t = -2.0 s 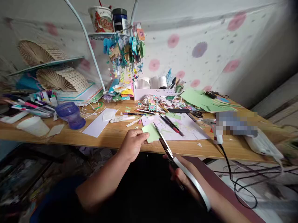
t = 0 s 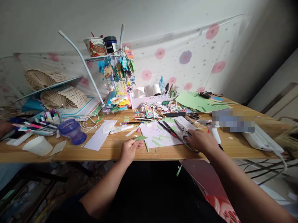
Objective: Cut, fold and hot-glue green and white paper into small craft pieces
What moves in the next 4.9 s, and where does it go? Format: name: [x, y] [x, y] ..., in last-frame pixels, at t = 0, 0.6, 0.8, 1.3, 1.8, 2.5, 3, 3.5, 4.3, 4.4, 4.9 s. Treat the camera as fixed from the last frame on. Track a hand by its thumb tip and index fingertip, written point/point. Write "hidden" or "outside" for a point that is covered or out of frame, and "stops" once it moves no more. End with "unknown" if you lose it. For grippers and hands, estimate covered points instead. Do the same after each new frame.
small green paper square: [141, 138] [152, 138] [152, 138] [152, 138] [148, 134] [137, 127] [146, 132] [146, 133] [146, 133] [146, 133] [148, 135]
left hand: [140, 140]/[143, 141] [146, 135]/[150, 131] [147, 134]/[148, 132] [148, 138]/[150, 142] [145, 133]/[144, 139] [135, 128]/[136, 133] [144, 132]/[145, 135] [143, 133]/[144, 136] [143, 133]/[143, 138] [144, 133]/[143, 137] [146, 136]/[144, 142]
right hand: [186, 137]/[190, 135] [154, 136]/[158, 139] [155, 136]/[157, 139] [156, 138]/[154, 138] [157, 135]/[156, 135] [149, 164]/[142, 150] [158, 162]/[151, 162] [164, 142]/[158, 136] [175, 148]/[171, 147] [172, 140]/[169, 135] [152, 150]/[149, 145]

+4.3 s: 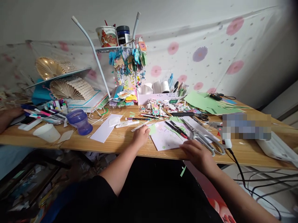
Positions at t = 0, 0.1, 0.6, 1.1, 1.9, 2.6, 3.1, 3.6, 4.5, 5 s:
small green paper square: [152, 129] [152, 129] [155, 132] [158, 131] [159, 135] [167, 128] [163, 132] [161, 136] [162, 130] [160, 136]
patterned white paper square: [127, 122] [127, 122] [127, 122] [127, 122] [127, 122] [130, 118] [157, 128] [159, 129] [157, 126] [147, 130]
left hand: [150, 129]/[149, 134] [150, 129]/[149, 134] [152, 132]/[150, 138] [155, 132]/[154, 138] [154, 136]/[155, 134] [128, 119]/[128, 120] [157, 128]/[155, 130] [158, 129]/[157, 131] [158, 129]/[158, 128] unknown
right hand: [183, 147]/[178, 146] [180, 139]/[177, 134] [158, 147]/[155, 142] [160, 135]/[160, 130] [164, 131]/[166, 133] [171, 127]/[172, 128] [167, 131]/[168, 129] [163, 132]/[165, 129] [169, 129]/[168, 129] [165, 132]/[161, 132]

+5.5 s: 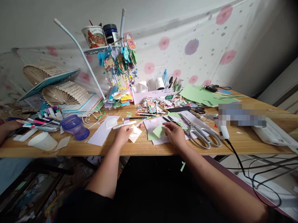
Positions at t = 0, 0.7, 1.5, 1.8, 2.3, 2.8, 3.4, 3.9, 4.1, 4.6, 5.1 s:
large silver scissors: [197, 131] [197, 131] [197, 131] [197, 131] [194, 130] [200, 135] [180, 151] [177, 152] [176, 152] [176, 153] [177, 155]
small green paper square: [159, 131] [159, 126] [158, 129] [157, 133] [154, 129] [158, 131] [155, 131] [158, 134] [158, 134] [157, 135] [152, 138]
left hand: [132, 128]/[131, 130] [152, 135]/[152, 132] [156, 128]/[155, 129] [158, 130]/[156, 132] [152, 126]/[150, 131] [155, 128]/[153, 135] [151, 128]/[151, 134] [154, 131]/[154, 137] [154, 131]/[154, 137] [153, 130]/[153, 137] [148, 133]/[147, 138]
right hand: [162, 126]/[162, 124] [164, 126]/[164, 126] [163, 126]/[163, 128] [160, 128]/[160, 130] [197, 132]/[199, 128] [197, 143]/[194, 135] [185, 164]/[170, 146] [178, 164]/[167, 146] [177, 164]/[166, 148] [179, 165]/[168, 149] [181, 169]/[169, 153]

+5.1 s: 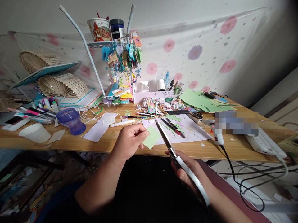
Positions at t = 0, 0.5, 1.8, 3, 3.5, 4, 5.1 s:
large silver scissors: [175, 157] [172, 154] hidden [172, 160] [173, 156] [172, 158] [183, 132]
small green paper square: [151, 138] [155, 132] [149, 139] [147, 143] [151, 133] [147, 133] [161, 140]
left hand: [148, 132]/[147, 138] [152, 129]/[150, 137] [148, 133]/[144, 139] [150, 137]/[146, 139] [155, 135]/[153, 138] [150, 137]/[148, 138] [161, 141]/[163, 146]
right hand: [178, 171]/[167, 154] [178, 169]/[162, 149] unknown

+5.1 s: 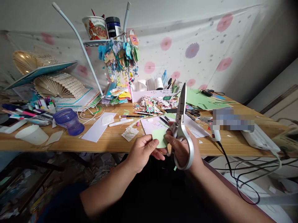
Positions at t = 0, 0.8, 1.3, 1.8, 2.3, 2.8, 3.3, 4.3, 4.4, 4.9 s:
large silver scissors: [180, 130] [169, 154] [170, 154] [170, 156] [171, 155] [168, 154] [169, 154] [175, 152] [175, 152] [179, 135]
small green paper square: [159, 138] [152, 135] [153, 135] [148, 138] [149, 133] [152, 133] [151, 135] [143, 139] [146, 142] [157, 140]
left hand: [159, 139]/[161, 145] [153, 133]/[153, 141] [154, 133]/[154, 142] [149, 137]/[145, 143] [150, 131]/[149, 139] [153, 132]/[154, 140] [152, 132]/[152, 142] [145, 139]/[141, 145] [148, 141]/[145, 148] [162, 145]/[159, 148]
right hand: [166, 134]/[168, 124] [172, 164]/[158, 151] [171, 164]/[160, 152] [176, 172]/[165, 159] [180, 171]/[161, 151] [174, 169]/[159, 149] [172, 169]/[160, 151] unknown

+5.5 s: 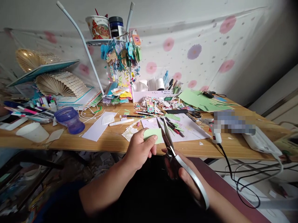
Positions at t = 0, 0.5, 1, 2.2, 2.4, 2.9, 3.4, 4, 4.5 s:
large silver scissors: [174, 155] [172, 155] hidden [171, 156] [171, 155] [173, 158] [186, 141] [188, 128] [189, 129]
left hand: [157, 135]/[155, 138] [159, 136]/[156, 143] [156, 140]/[151, 145] [158, 135]/[155, 141] [157, 136]/[154, 140] [154, 140]/[150, 144] [153, 139]/[149, 144] [150, 127]/[153, 133] [151, 131]/[152, 135]
right hand: [180, 169]/[165, 153] [176, 172]/[165, 159] unknown

